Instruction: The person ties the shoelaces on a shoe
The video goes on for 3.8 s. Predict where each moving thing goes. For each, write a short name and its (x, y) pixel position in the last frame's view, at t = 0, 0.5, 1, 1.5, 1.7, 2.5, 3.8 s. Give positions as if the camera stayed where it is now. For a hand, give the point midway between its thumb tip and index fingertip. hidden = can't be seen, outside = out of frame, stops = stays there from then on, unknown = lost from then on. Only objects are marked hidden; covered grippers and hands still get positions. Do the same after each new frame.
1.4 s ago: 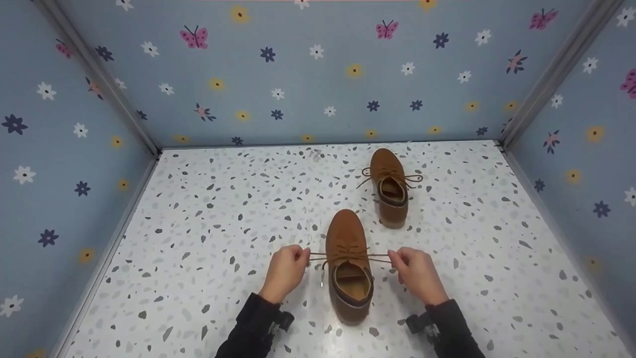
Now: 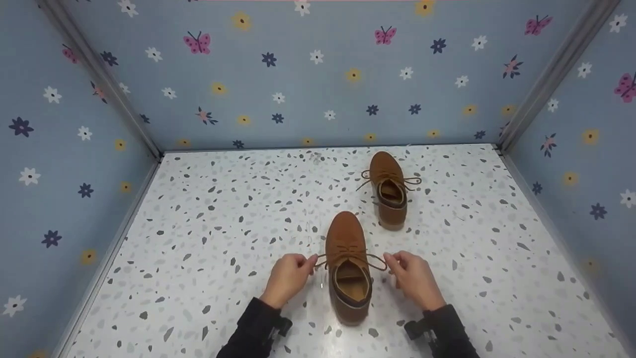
brown suede lace-up shoe: (349, 266) (349, 266) (348, 264) (348, 258) (347, 252) (343, 230) (338, 197)
left hand: (307, 260) (330, 275) (335, 279) (335, 271) (336, 266) (333, 240) (329, 203)
right hand: (378, 256) (365, 280) (357, 289) (353, 282) (352, 277) (346, 250) (340, 213)

